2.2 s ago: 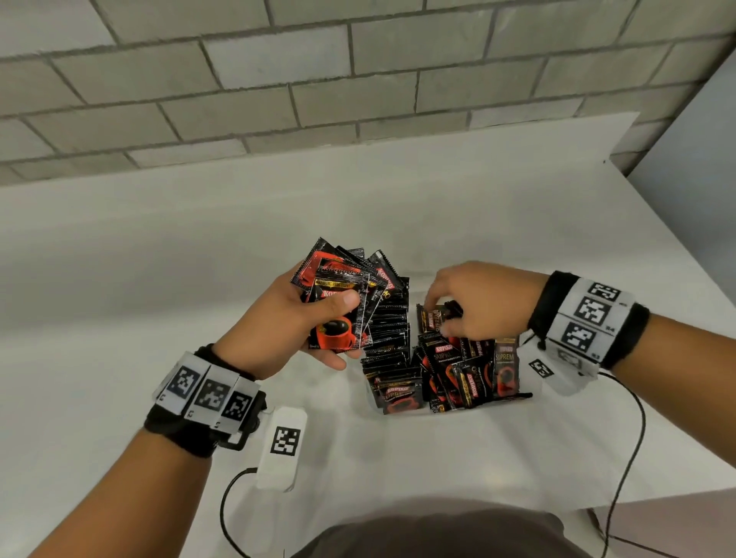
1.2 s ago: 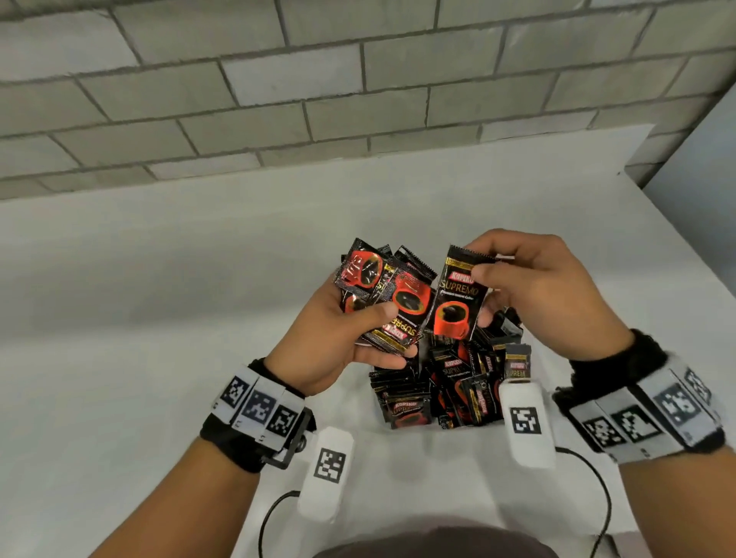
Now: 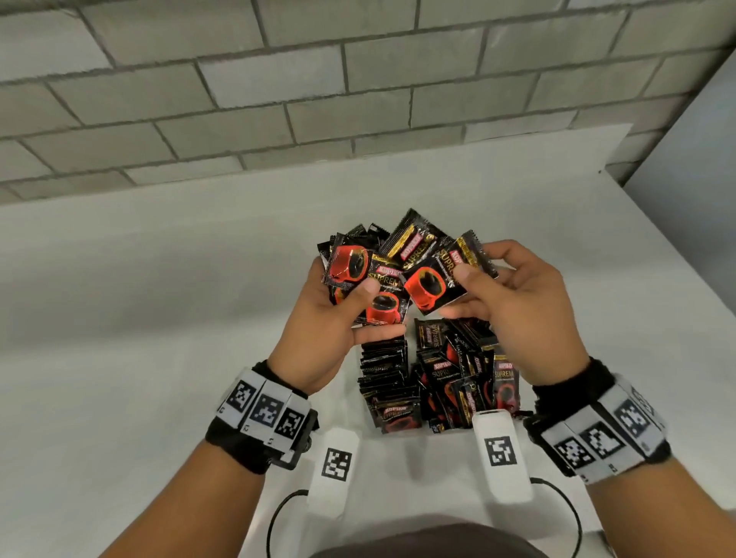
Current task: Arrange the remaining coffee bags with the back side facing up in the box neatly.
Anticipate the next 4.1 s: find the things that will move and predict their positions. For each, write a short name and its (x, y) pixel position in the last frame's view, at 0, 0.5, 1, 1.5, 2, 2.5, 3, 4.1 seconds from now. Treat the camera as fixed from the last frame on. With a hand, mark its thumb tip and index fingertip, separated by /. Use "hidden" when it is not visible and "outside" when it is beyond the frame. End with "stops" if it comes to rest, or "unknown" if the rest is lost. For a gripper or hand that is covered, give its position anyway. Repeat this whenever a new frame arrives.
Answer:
fanned stack of black and red coffee bags: (363, 274) (362, 273) (382, 300) (379, 299) (384, 291) (352, 278) (322, 283) (323, 288)
black coffee bag with red cup: (438, 277) (428, 314) (432, 338) (432, 329) (425, 318) (447, 284) (418, 299) (419, 304)
black coffee bag with red cup: hidden hidden hidden hidden hidden (373, 297) (344, 300) (345, 305)
left hand: (371, 283)/(364, 258) (370, 285)/(358, 259) (391, 314)/(390, 280) (392, 313)/(385, 276) (397, 314)/(389, 277) (359, 297)/(343, 267) (329, 299)/(314, 275) (329, 304)/(316, 277)
right hand: (459, 268)/(468, 260) (442, 304)/(440, 296) (428, 317)/(438, 299) (433, 302)/(444, 291) (437, 304)/(441, 282) (455, 275)/(458, 268) (417, 289)/(416, 285) (419, 297)/(419, 284)

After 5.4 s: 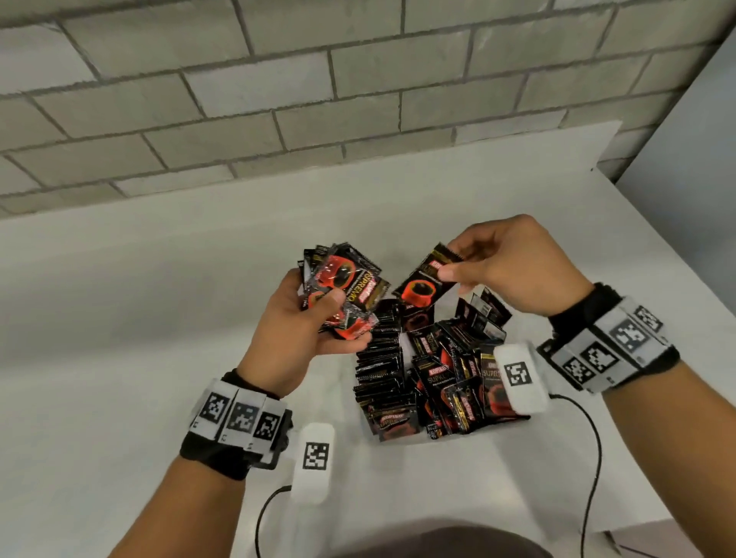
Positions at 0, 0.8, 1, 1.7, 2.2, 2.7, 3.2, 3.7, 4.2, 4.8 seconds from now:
fanned stack of black and red coffee bags: (342, 290) (328, 297) (332, 296) (356, 293) (318, 294) (316, 297) (323, 299) (343, 299) (357, 298) (357, 288)
black coffee bag with red cup: (427, 277) (413, 310) (412, 312) (414, 314) (415, 315) hidden hidden hidden hidden hidden
black coffee bag with red cup: (350, 280) (335, 291) (340, 288) (369, 288) (419, 273) (414, 312) (412, 312) (415, 317) (415, 317) hidden
black coffee bag with red cup: hidden hidden hidden hidden (309, 293) (308, 297) (317, 299) (338, 297) (382, 288) (397, 319)
left hand: (339, 292)/(335, 274) (322, 301)/(320, 284) (327, 300)/(325, 283) (357, 303)/(350, 281) (319, 303)/(315, 280) (320, 304)/(316, 284) (326, 306)/(321, 287) (349, 307)/(340, 284) (369, 316)/(362, 282) (372, 318)/(359, 281)
right hand: (440, 276)/(447, 263) (411, 315)/(413, 291) (419, 310)/(421, 291) (376, 322)/(389, 286) (438, 285)/(439, 258) (424, 305)/(423, 301) (416, 306)/(426, 294) (399, 285)/(403, 277) (398, 275)/(396, 265) (401, 298)/(385, 273)

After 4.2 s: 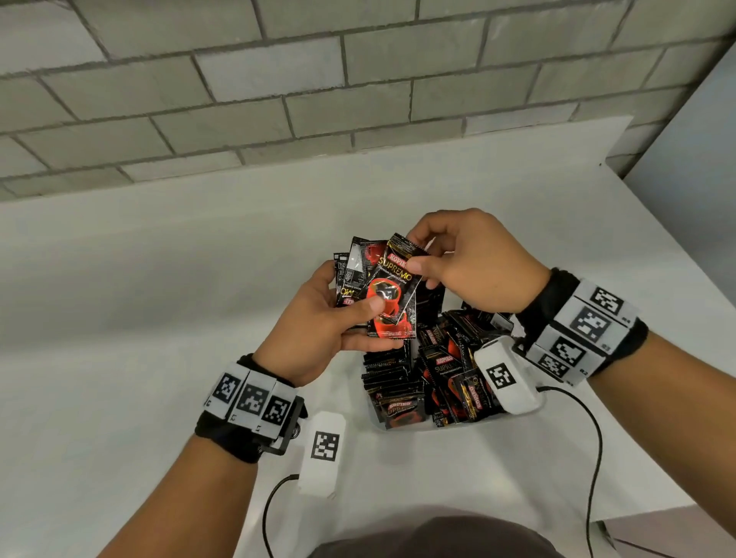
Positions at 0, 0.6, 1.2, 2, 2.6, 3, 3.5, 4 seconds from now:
fanned stack of black and red coffee bags: (368, 285) (368, 275) (372, 280) (336, 280) (375, 302) (398, 358) stops
black coffee bag with red cup: (393, 275) (408, 306) (409, 297) (422, 294) (427, 292) hidden hidden hidden
left hand: (381, 303)/(373, 269) (383, 305)/(370, 268) (376, 277)/(377, 262) (336, 282)/(335, 265) (373, 305)/(384, 288) (395, 351)/(428, 318) (397, 358)/(412, 338) (396, 358)/(410, 336)
right hand: (409, 263)/(408, 252) (412, 286)/(397, 260) (419, 282)/(410, 253) (426, 281)/(425, 279) (422, 302)/(442, 287) (428, 307)/(438, 311) (442, 349)/(432, 339) (446, 344)/(419, 322)

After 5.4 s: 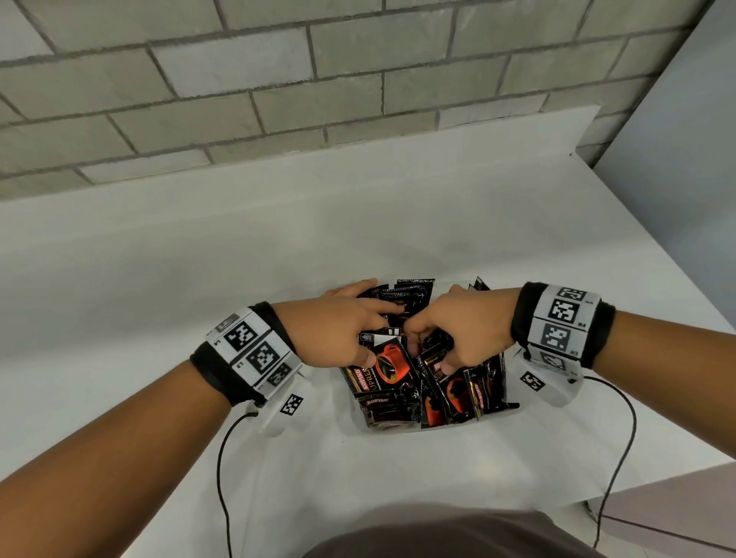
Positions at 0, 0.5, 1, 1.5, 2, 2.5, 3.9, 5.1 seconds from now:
fanned stack of black and red coffee bags: (382, 360) (374, 352) (346, 272) (374, 301) (389, 284) (324, 260) (310, 287) (337, 281)
small bunch of black and red coffee bags: (436, 349) (442, 338) (420, 266) (411, 296) (409, 276) hidden hidden hidden
black coffee bag with red cup: hidden hidden hidden hidden (373, 291) (301, 260) (291, 289) (419, 234)
left hand: (374, 359)/(393, 334) (370, 347)/(403, 310) (341, 277)/(352, 259) (392, 309)/(408, 281) (406, 297)/(412, 286) (337, 257)/(338, 244) (321, 284)/(325, 271) (351, 288)/(354, 271)
right hand: (438, 369)/(411, 352) (440, 319)/(422, 308) (438, 252)/(421, 230) (411, 274)/(386, 256) (407, 239)/(381, 228) (413, 281)/(416, 267) (404, 301)/(403, 281) (425, 246)/(425, 231)

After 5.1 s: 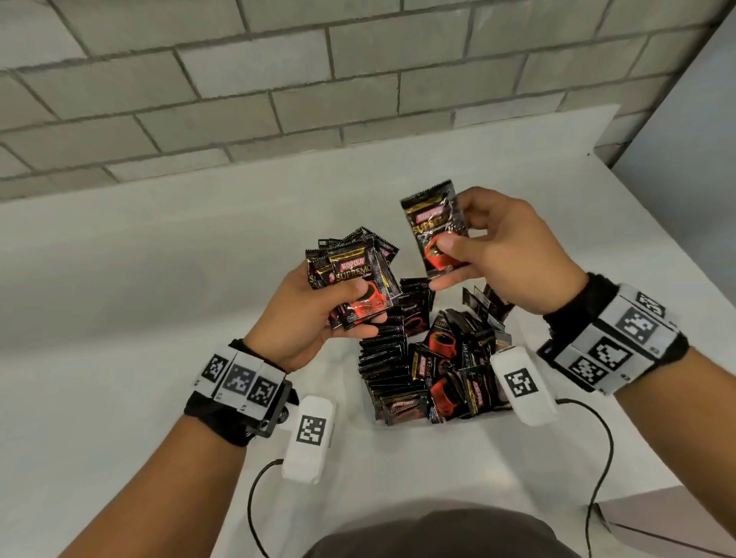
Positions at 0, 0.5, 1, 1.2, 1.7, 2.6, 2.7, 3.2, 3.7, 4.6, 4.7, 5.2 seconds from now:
fanned stack of black and red coffee bags: (352, 276) (370, 277) (385, 279) (365, 269) (325, 274) (330, 273) (330, 274) (324, 275) (326, 281) (366, 293) (363, 292) (361, 270)
black coffee bag with red cup: (435, 229) (406, 288) (430, 299) (434, 285) (422, 309) (416, 319) (412, 321) (412, 321) (412, 321) hidden hidden hidden
black coffee bag with red cup: (404, 407) (404, 407) (404, 407) (404, 407) (404, 407) (404, 407) (404, 407) (404, 407) (390, 407) (389, 310) (399, 306) (407, 279)
left hand: (366, 283)/(368, 267) (389, 296)/(391, 260) (411, 304)/(411, 267) (379, 282)/(383, 261) (339, 283)/(343, 264) (343, 286)/(345, 263) (343, 287)/(344, 265) (336, 288)/(338, 266) (339, 292)/(341, 271) (377, 291)/(394, 279) (373, 292)/(391, 279) (383, 301)/(383, 264)
right hand: (440, 242)/(440, 227) (413, 284)/(425, 254) (431, 306)/(419, 287) (439, 290)/(444, 281) (436, 309)/(418, 304) (407, 307)/(425, 302) (407, 299)/(427, 292) (413, 327)/(424, 308) (408, 417)/(417, 389) (405, 289)/(415, 273) (418, 279)/(421, 263) (437, 279)/(446, 277)

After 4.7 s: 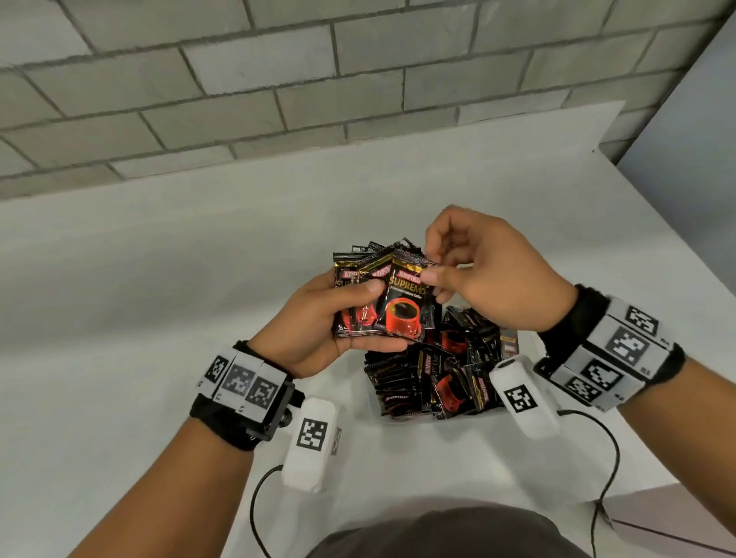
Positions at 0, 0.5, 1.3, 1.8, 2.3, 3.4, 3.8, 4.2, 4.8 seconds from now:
fanned stack of black and red coffee bags: (370, 288) (367, 266) (356, 269) (376, 289) (376, 285) (376, 269) (369, 270) (328, 264) (339, 272)
black coffee bag with red cup: (406, 301) (414, 275) (434, 281) (423, 319) (418, 294) (411, 293) (428, 286) (449, 290) (426, 313)
left hand: (380, 288)/(398, 275) (391, 297)/(389, 260) (362, 272)/(361, 246) (395, 300)/(398, 275) (396, 303)/(400, 276) (385, 259)/(394, 255) (372, 259)/(379, 248) (326, 250)/(335, 239) (339, 262)/(346, 249)
right hand: (425, 275)/(428, 258) (445, 275)/(453, 273) (462, 265)/(462, 262) (434, 296)/(423, 284) (448, 279)/(451, 268) (440, 293)/(407, 256) (442, 280)/(422, 256) (454, 283)/(440, 274) (425, 311)/(416, 302)

